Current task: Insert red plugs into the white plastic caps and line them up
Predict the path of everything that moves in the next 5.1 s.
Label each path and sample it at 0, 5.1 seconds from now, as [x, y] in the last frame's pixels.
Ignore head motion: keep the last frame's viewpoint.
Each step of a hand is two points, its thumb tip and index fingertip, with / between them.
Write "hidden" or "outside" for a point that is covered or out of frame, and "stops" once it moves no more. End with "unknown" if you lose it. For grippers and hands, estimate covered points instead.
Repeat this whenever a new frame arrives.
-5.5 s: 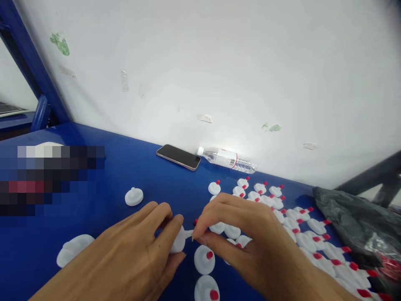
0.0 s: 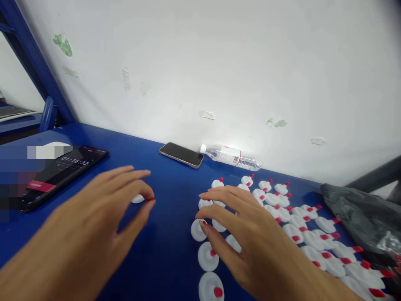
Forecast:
white plastic cap: [199, 230] [189, 202]

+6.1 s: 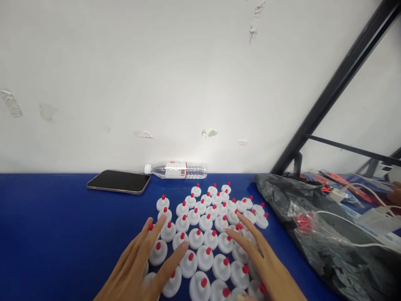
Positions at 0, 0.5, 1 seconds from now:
right hand: [234, 295]/[229, 233] [250, 202]/[240, 189] [250, 176]/[235, 175]

